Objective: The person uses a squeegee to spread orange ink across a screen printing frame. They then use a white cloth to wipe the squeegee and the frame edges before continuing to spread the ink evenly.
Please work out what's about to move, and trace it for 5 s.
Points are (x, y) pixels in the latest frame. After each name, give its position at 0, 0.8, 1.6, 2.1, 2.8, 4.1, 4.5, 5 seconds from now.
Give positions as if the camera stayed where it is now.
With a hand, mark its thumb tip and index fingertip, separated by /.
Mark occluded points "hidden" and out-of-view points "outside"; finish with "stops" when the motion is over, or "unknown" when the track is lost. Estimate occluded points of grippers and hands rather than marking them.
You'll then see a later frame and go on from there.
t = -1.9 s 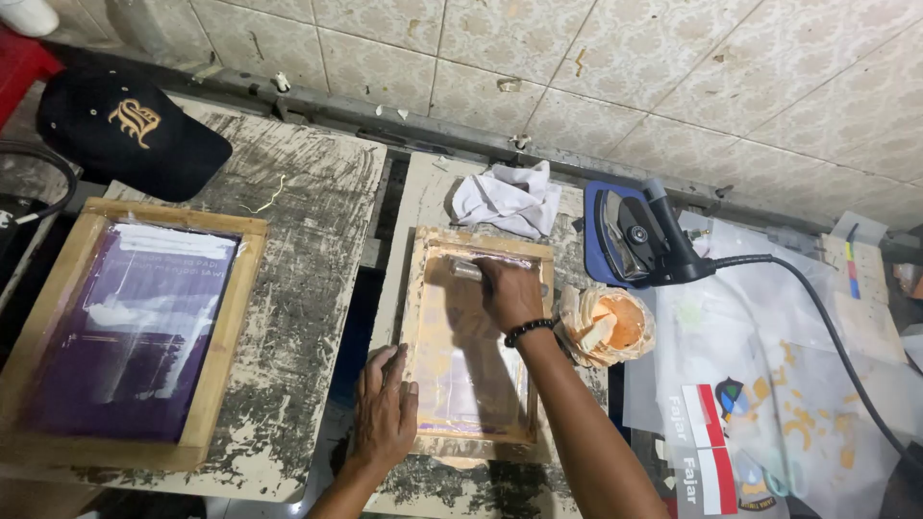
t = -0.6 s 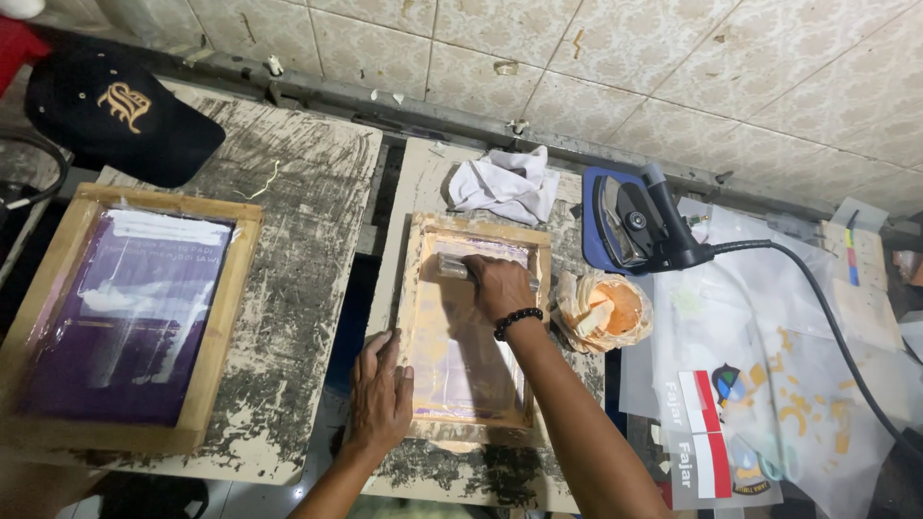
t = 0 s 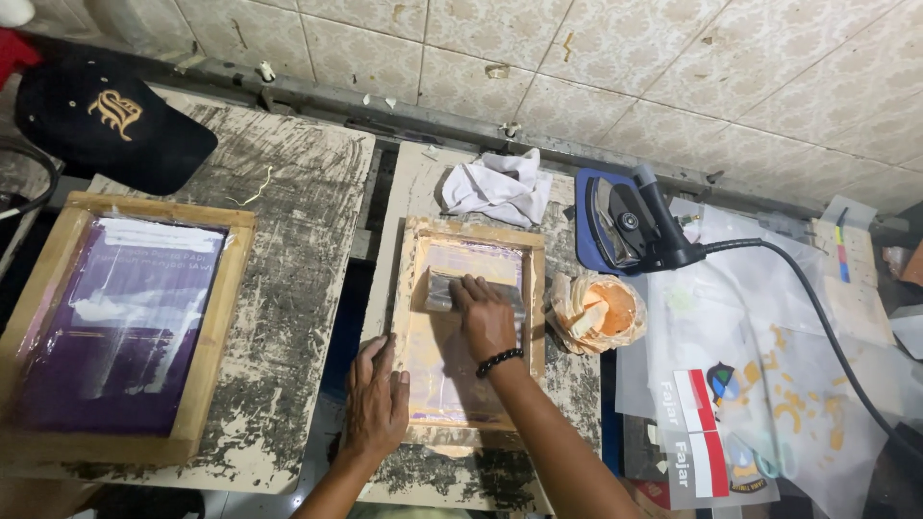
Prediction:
small metal-handled squeegee: (472, 294) (468, 307) (479, 264) (474, 314) (478, 278) (467, 365) (464, 365) (472, 331)
right hand: (463, 303)/(450, 283) (470, 311)/(454, 301) (483, 266)/(467, 262) (477, 313)/(462, 306) (480, 286)/(472, 277) (461, 381)/(452, 357) (464, 381)/(449, 357) (467, 342)/(463, 317)

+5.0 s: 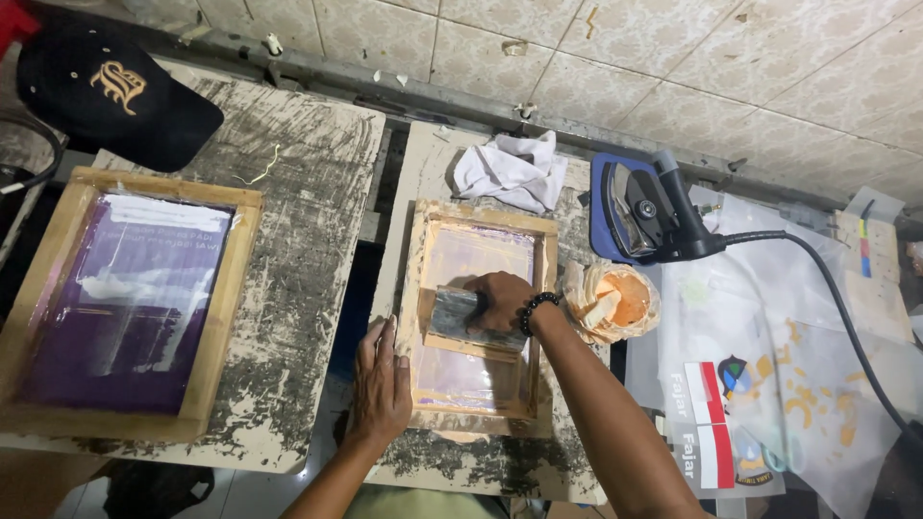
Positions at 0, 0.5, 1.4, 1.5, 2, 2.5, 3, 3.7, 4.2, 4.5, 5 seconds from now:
small metal-handled squeegee: (476, 320) (485, 280) (473, 291) (467, 306) (484, 259) (487, 253) (461, 282) (482, 309) (471, 310) (484, 259) (484, 294)
right hand: (470, 331)/(467, 305) (480, 288)/(483, 264) (465, 303)/(459, 279) (465, 323)/(454, 294) (493, 265)/(477, 258) (495, 253)/(483, 250) (476, 283)/(451, 271) (495, 305)/(469, 304) (472, 312)/(462, 298) (485, 265)/(472, 252) (492, 292)/(478, 292)

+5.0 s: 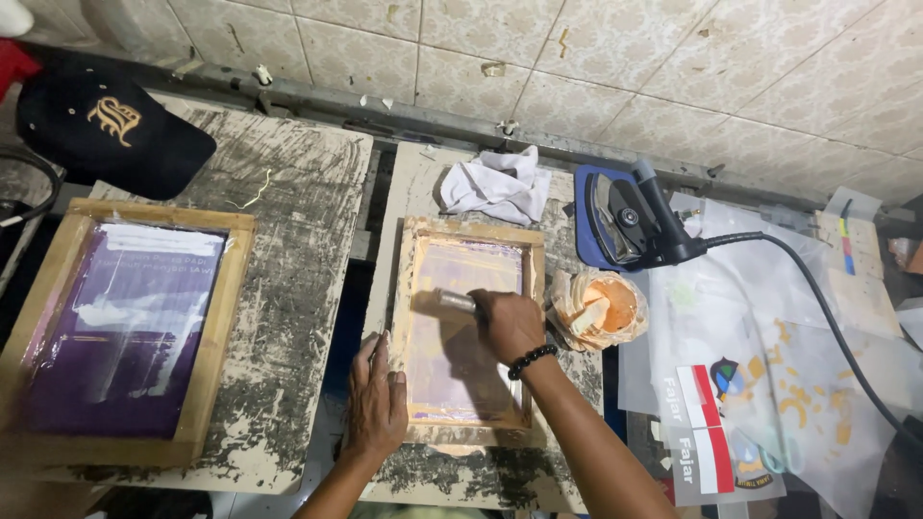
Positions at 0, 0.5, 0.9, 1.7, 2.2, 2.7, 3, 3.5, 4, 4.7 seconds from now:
small metal-handled squeegee: (476, 304) (469, 265) (473, 297) (475, 290) (474, 310) (492, 289) (504, 294) (495, 294) (507, 292) (512, 291)
left hand: (396, 373)/(385, 337) (398, 372)/(386, 336) (397, 373)/(386, 336) (400, 376)/(387, 337) (354, 358)/(361, 338) (420, 343)/(412, 315) (438, 357)/(433, 319) (434, 347)/(426, 310) (464, 318)/(455, 272) (454, 319)/(450, 292)
right hand: (483, 302)/(470, 303) (477, 267)/(460, 257) (480, 299)/(464, 288) (480, 291)/(472, 284) (489, 316)/(468, 298) (501, 318)/(501, 301) (512, 324)/(514, 307) (494, 320)/(504, 296) (504, 314)/(518, 289) (506, 307)/(522, 283)

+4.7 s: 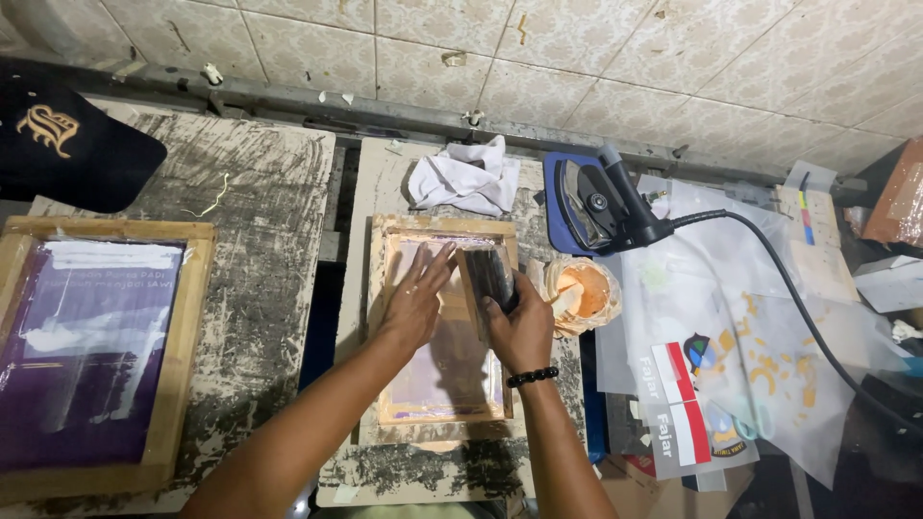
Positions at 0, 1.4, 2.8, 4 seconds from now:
small metal-handled squeegee: (487, 284) (444, 265) (445, 288) (450, 335)
left hand: (432, 315)/(427, 289) (399, 371)/(376, 326) (382, 381)/(369, 342) (443, 199)/(442, 157)
right hand: (482, 301)/(498, 275) (460, 269)/(444, 272) (448, 295)/(434, 281) (460, 354)/(450, 318)

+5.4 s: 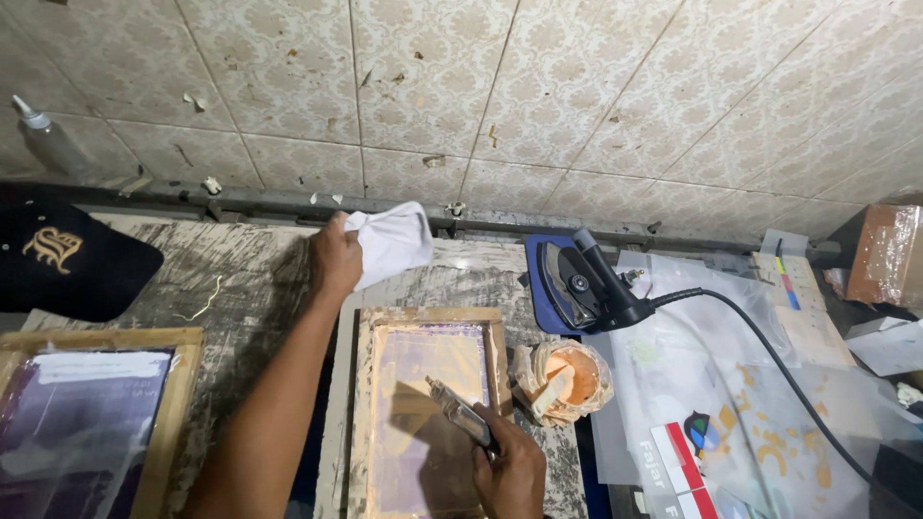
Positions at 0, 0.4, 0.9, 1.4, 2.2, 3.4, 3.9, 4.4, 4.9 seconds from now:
small metal-handled squeegee: (463, 415) (448, 404) (443, 406) (443, 403) (460, 404) (432, 380) (431, 368) (425, 420) (432, 410)
white cloth: (387, 242) (245, 346) (269, 448) (267, 448) (377, 204) (405, 258) stops
left hand: (348, 236)/(353, 231) (216, 319)/(222, 325) (284, 426)/(282, 430) (283, 426)/(280, 405) (388, 264)/(412, 245) (404, 310)/(413, 312) (404, 308)/(411, 309) stops
right hand: (482, 451)/(482, 405) (466, 432)/(462, 402) (458, 433)/(452, 410) (456, 429)/(456, 408) (470, 432)/(469, 403) (438, 387)/(422, 375) (438, 375)/(421, 365) (438, 424)/(413, 410) (448, 411)/(421, 393)

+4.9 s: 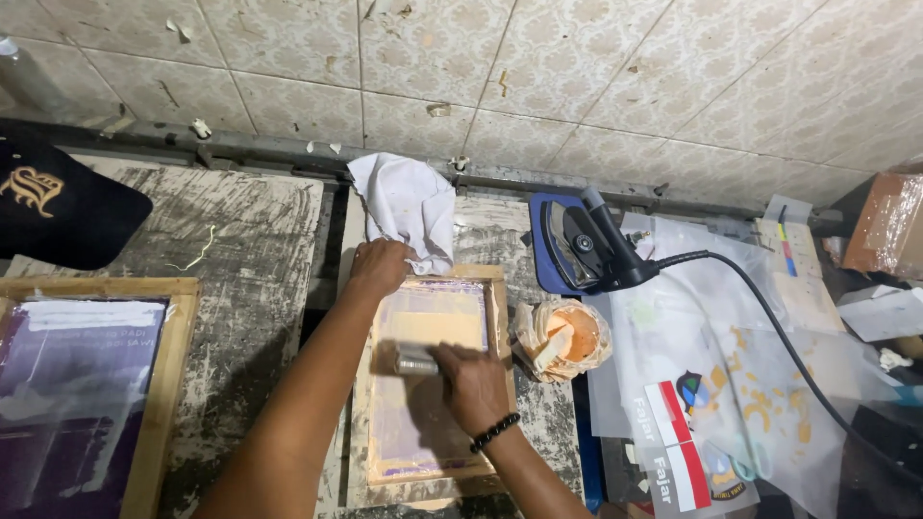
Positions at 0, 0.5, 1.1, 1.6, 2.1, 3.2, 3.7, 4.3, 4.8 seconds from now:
small metal-handled squeegee: (437, 362) (435, 379) (435, 359) (423, 331) (438, 344) (439, 324) (449, 347) (436, 336) (437, 360)
white cloth: (407, 211) (405, 211) (407, 208) (406, 208) (405, 208) (402, 201) (282, 318) (305, 374) (306, 370)
left hand: (405, 267)/(417, 259) (407, 264)/(414, 264) (409, 263)/(416, 260) (412, 262)/(415, 258) (408, 263)/(413, 260) (403, 251)/(408, 246) (285, 354)/(282, 336) (355, 410)/(347, 386) (360, 404)/(351, 393)
right hand: (453, 363)/(427, 345) (448, 384)/(432, 383) (444, 370)/(429, 362) (433, 340)/(414, 334) (438, 352)/(423, 338) (448, 333)/(433, 324) (465, 352)/(445, 334) (449, 340)/(429, 327) (442, 359)/(429, 348)

